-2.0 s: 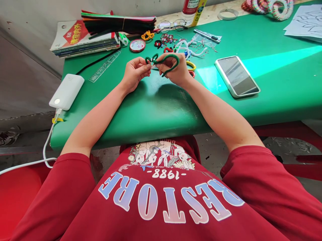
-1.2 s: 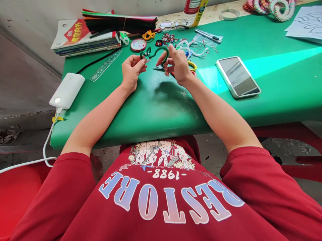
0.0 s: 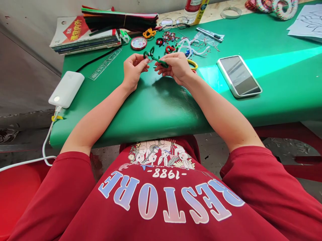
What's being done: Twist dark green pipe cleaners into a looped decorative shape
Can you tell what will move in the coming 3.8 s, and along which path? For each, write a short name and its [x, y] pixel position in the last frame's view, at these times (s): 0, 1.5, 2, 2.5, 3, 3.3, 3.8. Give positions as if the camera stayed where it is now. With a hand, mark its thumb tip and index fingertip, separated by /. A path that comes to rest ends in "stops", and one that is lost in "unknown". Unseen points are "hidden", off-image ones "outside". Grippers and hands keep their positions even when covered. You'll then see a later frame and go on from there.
dark green pipe cleaner: [154, 58] [155, 64] [155, 64] [156, 66] stops
left hand: [158, 41]/[150, 51] [156, 61]/[147, 63] [159, 59]/[149, 63] [158, 63]/[150, 64] [159, 67]/[151, 68] [159, 69]/[152, 70] [160, 64]/[154, 68]
right hand: [156, 65]/[158, 64] [148, 73]/[162, 72] [148, 74]/[162, 72] [149, 73]/[159, 71] [148, 73]/[159, 67] [153, 74]/[158, 68] [151, 74]/[159, 67]

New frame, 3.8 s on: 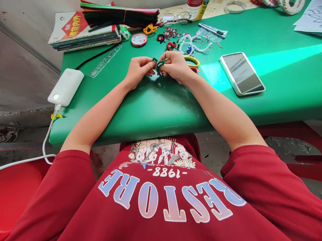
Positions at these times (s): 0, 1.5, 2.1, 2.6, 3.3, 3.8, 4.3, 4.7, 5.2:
left hand: [161, 61]/[155, 65] [162, 66]/[160, 60] [160, 64]/[159, 61] [160, 63]/[157, 63] [166, 61]/[161, 61] [166, 61]/[163, 60] [166, 61]/[157, 68] [163, 65]/[160, 68] [162, 64]/[160, 67]
right hand: [151, 72]/[159, 65] [153, 71]/[159, 66] [154, 72]/[158, 66] [153, 73]/[158, 67] [148, 70]/[157, 65] [147, 73]/[155, 63] [147, 68]/[154, 65] stops

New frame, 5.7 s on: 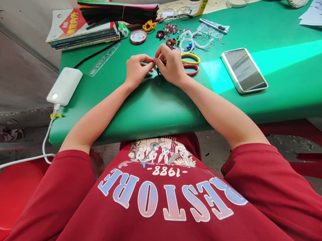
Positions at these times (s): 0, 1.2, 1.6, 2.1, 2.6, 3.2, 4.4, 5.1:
dark green pipe cleaner: [157, 66] [153, 68] [153, 68] [156, 66] [156, 66] [156, 66] [153, 65] [151, 60]
left hand: [160, 61]/[155, 64] [182, 72]/[175, 59] [178, 66]/[168, 56] [161, 60]/[146, 61] [166, 57]/[147, 63] [166, 59]/[149, 63] [174, 52]/[159, 57] [148, 50]/[141, 54]
right hand: [144, 69]/[157, 61] [156, 69]/[156, 62] [146, 71]/[156, 64] [156, 64]/[159, 58] [149, 66]/[159, 60] [150, 68]/[159, 61] [146, 68]/[158, 62] [155, 69]/[157, 64]

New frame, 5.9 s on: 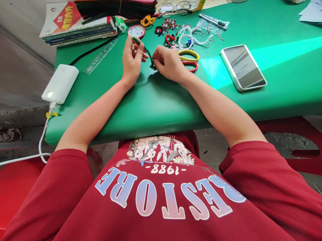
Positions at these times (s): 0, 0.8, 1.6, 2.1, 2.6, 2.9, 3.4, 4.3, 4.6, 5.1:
left hand: [139, 44]/[139, 47] [158, 58]/[145, 59] [155, 56]/[146, 57] [162, 56]/[163, 54] [155, 54]/[147, 59] [151, 56]/[150, 48] [152, 55]/[147, 57] [152, 54]/[150, 44] [152, 55]/[149, 35] [151, 54]/[150, 41]
right hand: [154, 65]/[155, 60] [145, 63]/[157, 58] [155, 64]/[156, 57] [155, 64]/[156, 58] [150, 63]/[156, 58] [150, 62]/[156, 59] [144, 60]/[156, 59] [143, 61]/[154, 56] [141, 62]/[154, 58] [140, 60]/[154, 57]

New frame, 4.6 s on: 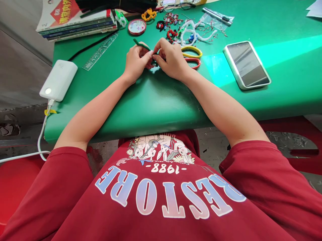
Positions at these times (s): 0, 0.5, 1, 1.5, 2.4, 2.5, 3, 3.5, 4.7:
dark green pipe cleaner: [150, 52] [150, 52] [151, 51] [150, 56] [155, 51] [155, 51] [153, 54] [152, 54] [159, 54]
left hand: [153, 51]/[151, 29] [152, 50]/[151, 36] [147, 44]/[148, 50] [151, 55]/[149, 48] [155, 46]/[142, 39] [152, 45]/[140, 40] [151, 50]/[138, 39] [143, 48]/[137, 38] [157, 49]/[149, 52]
right hand: [141, 58]/[155, 54] [140, 56]/[155, 54] [154, 50]/[157, 50] [148, 55]/[154, 54] [151, 39]/[160, 43] [150, 39]/[159, 43] [148, 49]/[155, 49] [142, 54]/[158, 51] [157, 50]/[157, 51]

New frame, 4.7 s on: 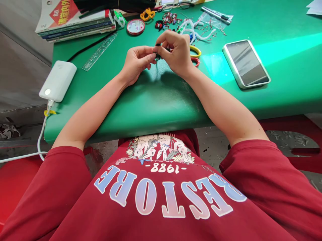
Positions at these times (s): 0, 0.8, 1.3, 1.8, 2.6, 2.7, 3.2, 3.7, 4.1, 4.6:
left hand: [156, 49]/[148, 51] [159, 52]/[147, 55] [165, 55]/[153, 59] [166, 57]/[155, 60] [168, 50]/[150, 56] [168, 49]/[150, 56] [167, 52]/[151, 57] [167, 52]/[152, 58] [169, 54]/[151, 59] [168, 55]/[152, 60]
right hand: [156, 50]/[156, 51] [154, 49]/[159, 49] [155, 46]/[160, 50] [162, 49]/[162, 51] [162, 51]/[161, 51] [162, 51]/[161, 51] [142, 49]/[161, 52] [162, 52]/[162, 53] stops

